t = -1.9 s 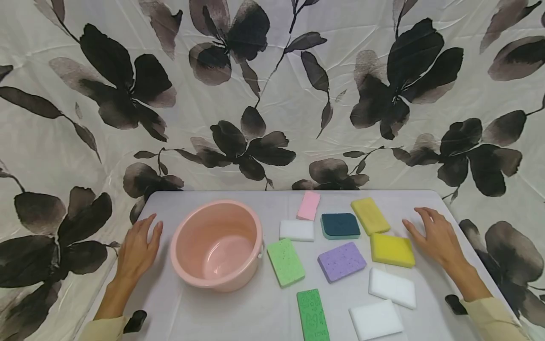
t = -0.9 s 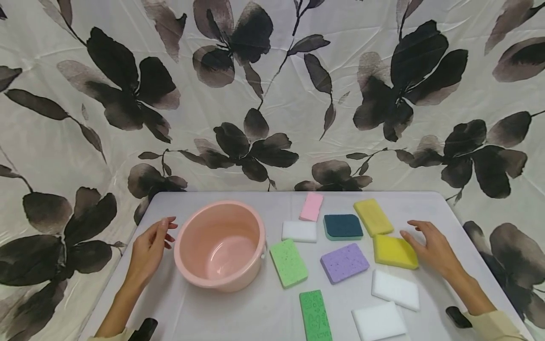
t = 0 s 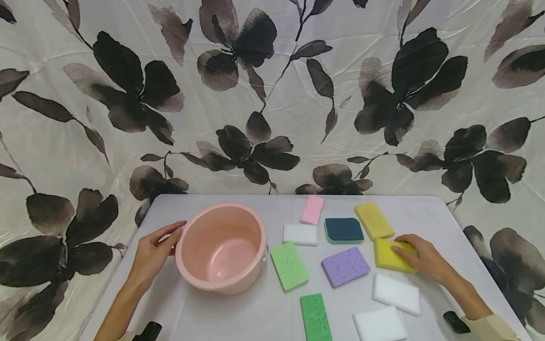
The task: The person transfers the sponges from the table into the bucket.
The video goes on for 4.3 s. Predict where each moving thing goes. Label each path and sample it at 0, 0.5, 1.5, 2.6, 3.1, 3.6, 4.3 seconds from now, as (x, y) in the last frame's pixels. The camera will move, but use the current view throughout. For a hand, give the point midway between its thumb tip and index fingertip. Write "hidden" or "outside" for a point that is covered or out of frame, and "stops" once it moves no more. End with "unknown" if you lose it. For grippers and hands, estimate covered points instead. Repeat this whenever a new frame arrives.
bright yellow sponge: (396, 256) (397, 257) (393, 256) (373, 223) (356, 212) (335, 205) (302, 202)
white foam sponge: (396, 294) (396, 294) (391, 292) (368, 286) stops
right hand: (385, 244) (384, 245) (385, 243) (371, 211) (355, 202) (335, 196) (303, 194)

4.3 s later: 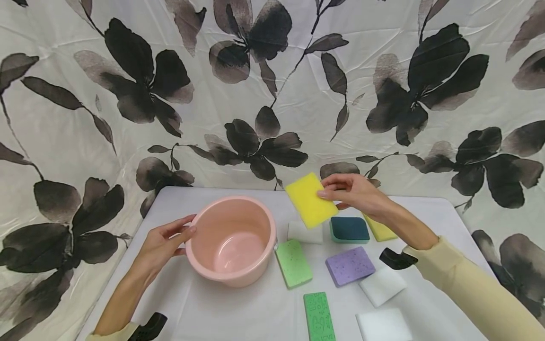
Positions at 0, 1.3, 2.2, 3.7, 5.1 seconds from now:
bright yellow sponge: (311, 200) (244, 219) (227, 248) (239, 259) (239, 259)
right hand: (312, 191) (243, 207) (222, 235) (226, 242) (254, 208)

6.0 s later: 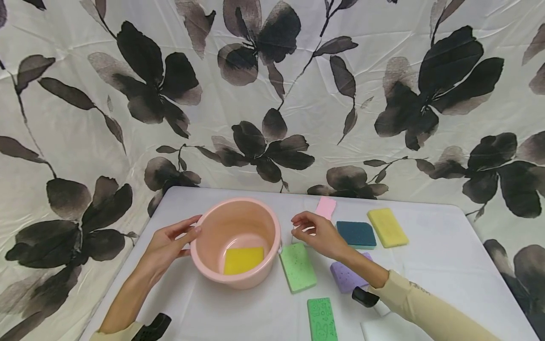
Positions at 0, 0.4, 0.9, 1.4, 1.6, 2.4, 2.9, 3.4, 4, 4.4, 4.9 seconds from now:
light green sponge: (298, 267) (298, 267) (299, 267) (297, 268) (297, 267) (304, 256) (311, 248) (311, 233) (297, 218) (283, 211) (261, 212)
right hand: (284, 226) (290, 239) (293, 256) (292, 258) (292, 256) (302, 244) (310, 234) (310, 220) (296, 204) (282, 197) (260, 200)

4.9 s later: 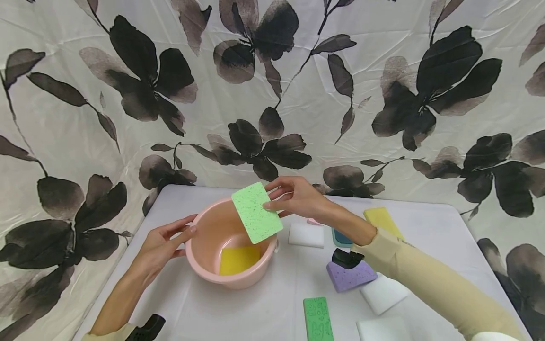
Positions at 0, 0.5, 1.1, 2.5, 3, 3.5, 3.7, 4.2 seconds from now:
light green sponge: (257, 212) (240, 226) (226, 245) (233, 255) stops
right hand: (257, 200) (241, 212) (224, 231) (227, 242) (228, 228) (241, 213) (248, 208) (269, 204)

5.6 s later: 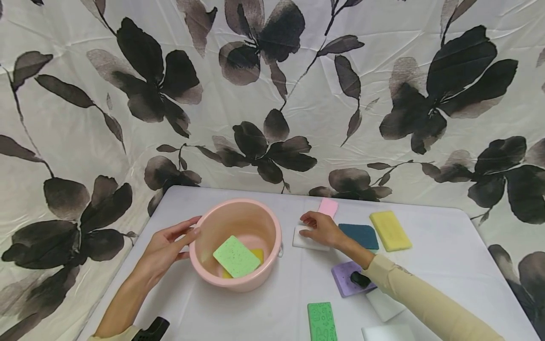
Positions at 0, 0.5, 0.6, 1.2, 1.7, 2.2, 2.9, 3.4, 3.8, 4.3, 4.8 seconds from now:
white foam sponge: (310, 239) (311, 238) (310, 238) (312, 242) (311, 234) (307, 219) (290, 208) (268, 214) (257, 220) (249, 231) (249, 236)
right hand: (293, 225) (292, 231) (292, 230) (298, 227) (301, 218) (301, 203) (286, 190) (265, 196) (252, 203) (240, 214) (237, 220)

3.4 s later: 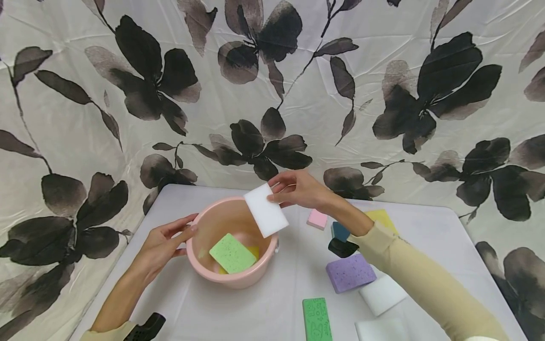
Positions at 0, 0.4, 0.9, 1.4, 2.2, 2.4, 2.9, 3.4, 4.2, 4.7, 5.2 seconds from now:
white foam sponge: (267, 210) (255, 217) (247, 227) (247, 233) (239, 233) (239, 232) (241, 233) (250, 236) stops
right hand: (262, 194) (249, 201) (238, 212) (234, 218) (232, 225) (231, 226) (234, 225) (238, 220) (265, 208) (285, 205) (307, 207)

